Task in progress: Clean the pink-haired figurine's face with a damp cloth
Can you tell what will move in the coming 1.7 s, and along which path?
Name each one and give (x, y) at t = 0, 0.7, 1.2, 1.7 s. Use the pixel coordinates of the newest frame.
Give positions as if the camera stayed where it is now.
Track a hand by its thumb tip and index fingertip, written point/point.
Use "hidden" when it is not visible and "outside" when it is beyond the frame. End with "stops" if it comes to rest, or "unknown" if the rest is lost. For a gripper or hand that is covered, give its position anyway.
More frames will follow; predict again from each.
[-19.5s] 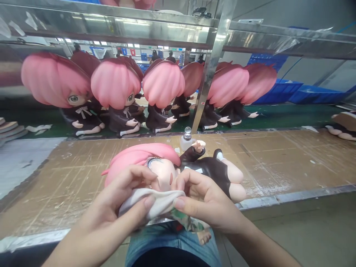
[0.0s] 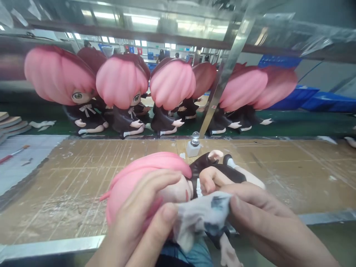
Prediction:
white cloth with green leaf print: (201, 217) (206, 266) (205, 247) (205, 244)
left hand: (171, 199)/(180, 180) (197, 198)/(189, 209) (200, 190)/(183, 193) (209, 190)/(185, 186)
right hand: (224, 203)/(211, 230) (227, 256)/(192, 248) (226, 221)/(200, 240) (214, 242)/(188, 234)

